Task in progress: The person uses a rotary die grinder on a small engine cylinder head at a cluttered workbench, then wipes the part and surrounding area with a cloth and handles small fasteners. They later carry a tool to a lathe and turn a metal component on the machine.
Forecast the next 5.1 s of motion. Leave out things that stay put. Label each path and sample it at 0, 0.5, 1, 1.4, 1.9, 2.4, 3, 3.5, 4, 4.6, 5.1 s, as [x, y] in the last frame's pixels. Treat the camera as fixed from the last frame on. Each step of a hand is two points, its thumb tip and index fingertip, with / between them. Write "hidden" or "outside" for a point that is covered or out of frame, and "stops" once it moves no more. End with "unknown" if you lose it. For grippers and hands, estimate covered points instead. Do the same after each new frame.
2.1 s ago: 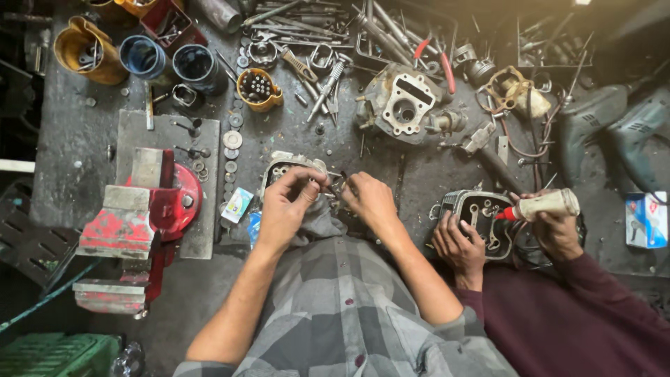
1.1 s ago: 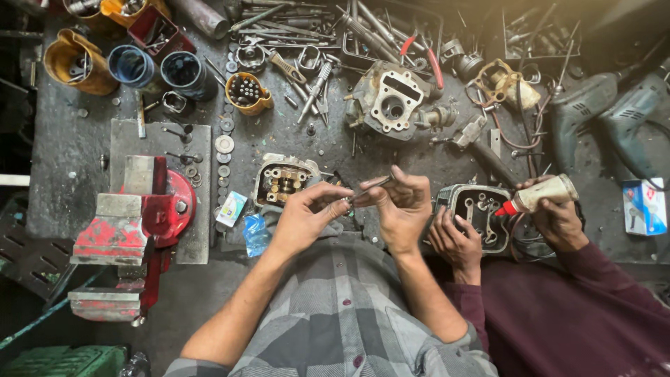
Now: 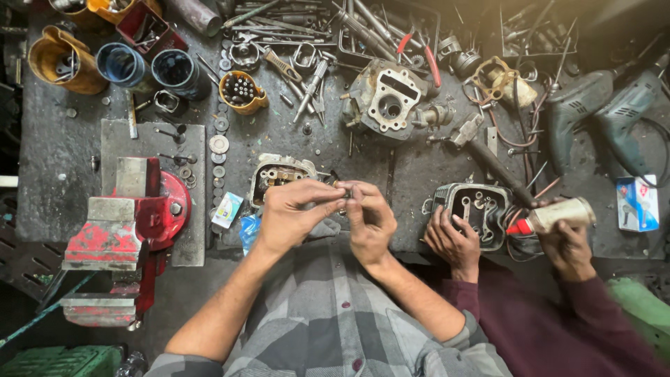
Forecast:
thin steel hand reamer with T-handle: [349, 193] [335, 208] [327, 230] [321, 228] [343, 208] [349, 205] [343, 204] [322, 196] [308, 187] [309, 192] [293, 193]
small metal valve guide sleeve: [340, 195] [322, 190] [319, 191] [316, 192] [312, 194] hidden hidden hidden [278, 160] [275, 171] [273, 181]
left hand: [339, 206]/[340, 192] [324, 200]/[329, 191] [325, 219]/[303, 217] [275, 190]/[263, 197] [301, 195]/[317, 182] [315, 200]/[333, 187] [329, 179]/[333, 184] [307, 181]/[303, 169] [292, 174]/[292, 161] [290, 179]/[288, 174] [274, 180]/[260, 179]
right hand: [349, 202]/[351, 196] [337, 217]/[338, 215] [347, 241]/[334, 242] [348, 249]/[336, 250] [367, 219]/[366, 230] [369, 210]/[368, 224] [358, 208]/[347, 214] [346, 209]/[330, 204] [330, 206]/[319, 204] [329, 206]/[314, 205] [328, 211]/[315, 210]

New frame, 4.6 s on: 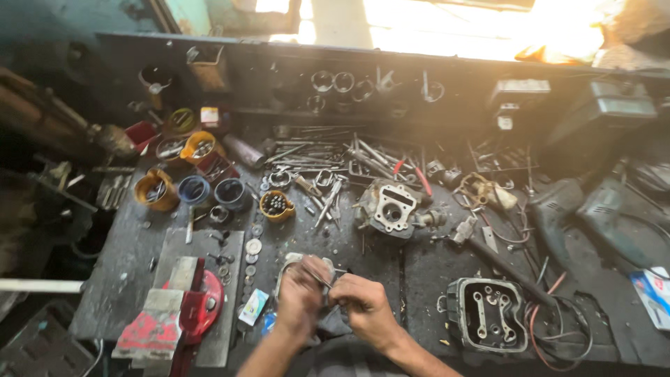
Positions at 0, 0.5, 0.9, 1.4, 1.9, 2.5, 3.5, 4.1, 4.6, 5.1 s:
thin steel hand reamer with T-handle: [328, 286] [315, 287] [338, 275] [343, 283] [348, 285] [338, 285] [348, 287] hidden hidden [365, 244]
small metal valve guide sleeve: [300, 268] [298, 276] [317, 264] [319, 273] [337, 276] [316, 265] [333, 270] [334, 291] [367, 291] [344, 269]
left hand: [312, 274]/[311, 271] [299, 275]/[287, 275] [307, 264]/[310, 259] [304, 278]/[324, 264] [346, 285]/[343, 268] [314, 267]/[317, 261] [338, 273]/[342, 276] [339, 297]/[341, 294] [365, 299]/[374, 287] outside
right hand: [345, 299]/[332, 297] [345, 304]/[333, 302] [360, 293]/[352, 295] [373, 295]/[363, 300] [363, 292]/[356, 301] [356, 298]/[348, 303] [361, 301]/[351, 304] [357, 309]/[345, 312] [379, 292]/[389, 277] [362, 242]/[362, 242]

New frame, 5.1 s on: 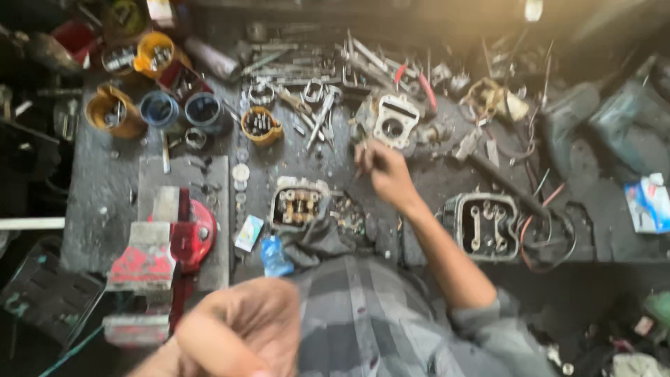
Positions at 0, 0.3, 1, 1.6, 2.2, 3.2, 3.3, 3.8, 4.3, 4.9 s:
thin steel hand reamer with T-handle: [363, 160] [365, 187] [354, 213] [362, 226] [347, 202] [368, 253] [371, 260] [333, 185] [339, 227] [301, 251]
small metal valve guide sleeve: [343, 188] [330, 178] [327, 200] hidden hidden hidden [368, 331] [290, 271] hidden hidden
gray cloth rag: [317, 240] [317, 240] [317, 240] [317, 240] [317, 240] [317, 240] [317, 240] [317, 240] [315, 247] [282, 272]
left hand: outside/[285, 322] [328, 183]/[329, 179] [334, 204]/[336, 195] [345, 225]/[354, 209] [339, 199]/[332, 193] [359, 308]/[348, 268] [376, 333]/[368, 302] [308, 257]/[281, 264] [293, 237]/[280, 234] [293, 264]/[281, 257]
right hand: [361, 159]/[360, 158] [386, 195]/[381, 206] [381, 223]/[375, 234] [375, 219]/[372, 234] [359, 210]/[353, 217] [355, 269]/[371, 245] [354, 269]/[378, 253] [338, 191]/[334, 183] [341, 236]/[333, 226] [312, 259]/[306, 257]

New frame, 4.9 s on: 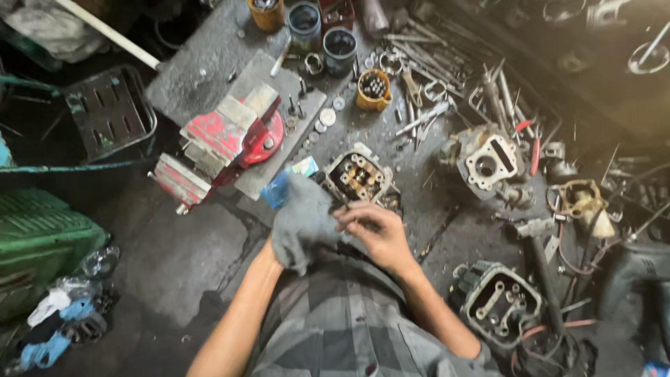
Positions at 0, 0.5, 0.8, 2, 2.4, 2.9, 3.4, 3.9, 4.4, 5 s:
thin steel hand reamer with T-handle: [342, 213] [339, 204] [354, 217] [394, 208] [404, 211] [405, 215] [405, 212] [402, 204] [423, 201] [449, 197]
small metal valve guide sleeve: hidden hidden hidden hidden [385, 177] [389, 181] [398, 181] [396, 188] hidden hidden
gray cloth rag: [305, 221] [318, 229] [341, 220] [322, 144] stops
left hand: [318, 221]/[312, 209] [341, 242]/[343, 226] [316, 198]/[347, 205] [357, 170]/[365, 167] [381, 176]/[391, 179] [392, 182]/[395, 186] [399, 195]/[407, 203] [396, 195]/[400, 186] [462, 217]/[508, 194] [433, 182]/[438, 179]
right hand: [347, 225]/[343, 221] [352, 225]/[349, 227] [370, 225]/[355, 222] [415, 227]/[401, 232] [421, 228]/[409, 235] [420, 231]/[407, 239] [412, 225]/[399, 232] [408, 220]/[397, 224] [471, 183]/[509, 178] [460, 197]/[454, 196]

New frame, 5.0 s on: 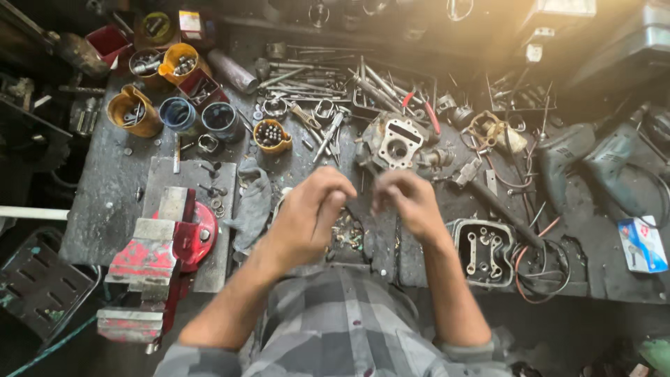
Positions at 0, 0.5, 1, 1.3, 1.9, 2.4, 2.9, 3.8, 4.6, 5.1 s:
thin steel hand reamer with T-handle: [377, 194] [355, 214] [357, 223] [348, 221] [354, 202] [359, 187] [356, 218] [365, 222] [345, 221] [350, 218]
small metal valve guide sleeve: hidden [336, 206] [337, 217] [323, 202] hidden hidden [337, 212] [343, 215] [334, 212] [343, 209]
left hand: [340, 202]/[345, 196] [333, 207]/[336, 205] [338, 223]/[341, 210] [341, 219]/[338, 197] [373, 215]/[381, 198] [368, 272]/[379, 255] [332, 218]/[339, 210] [338, 221]/[346, 209] [335, 213]/[338, 187] [339, 208]/[340, 183]
right hand: [384, 189]/[381, 191] [373, 218]/[368, 230] [380, 224]/[371, 234] [368, 234]/[359, 240] [360, 213]/[380, 200] [357, 191]/[356, 186] [385, 223]/[375, 234] [393, 224]/[382, 237] [358, 237]/[349, 239] [358, 234]/[350, 236]

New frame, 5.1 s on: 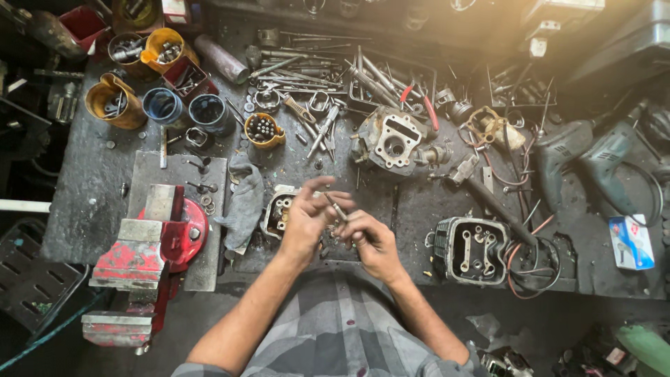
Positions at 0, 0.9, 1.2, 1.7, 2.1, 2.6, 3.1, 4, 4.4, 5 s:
thin steel hand reamer with T-handle: [344, 218] [339, 209] [348, 204] [361, 196] [351, 228] [357, 219] [355, 225] [349, 224] [342, 217] [335, 210]
small metal valve guide sleeve: [337, 209] [327, 203] [350, 209] [325, 231] [325, 223] [333, 214] [318, 193] [295, 158] stops
gray cloth rag: [243, 206] [243, 206] [243, 206] [243, 206] [243, 206] [243, 206] [243, 206] [243, 206] [250, 188] [249, 317]
left hand: [333, 208]/[335, 182] [329, 204]/[339, 202] [346, 217]/[372, 201] [331, 235]/[334, 227] [331, 220]/[332, 216] [332, 218]/[336, 208] [340, 227]/[345, 219] [290, 158]/[293, 148] [251, 214]/[251, 183] [243, 312]/[243, 302]
right hand: [353, 236]/[344, 236] [347, 225]/[350, 215] [359, 210]/[373, 185] [364, 201]/[362, 193] [377, 226]/[369, 236] [380, 216]/[374, 227] [367, 222]/[359, 230] [348, 230]/[341, 223] [335, 231]/[336, 225] [326, 228]/[327, 225]

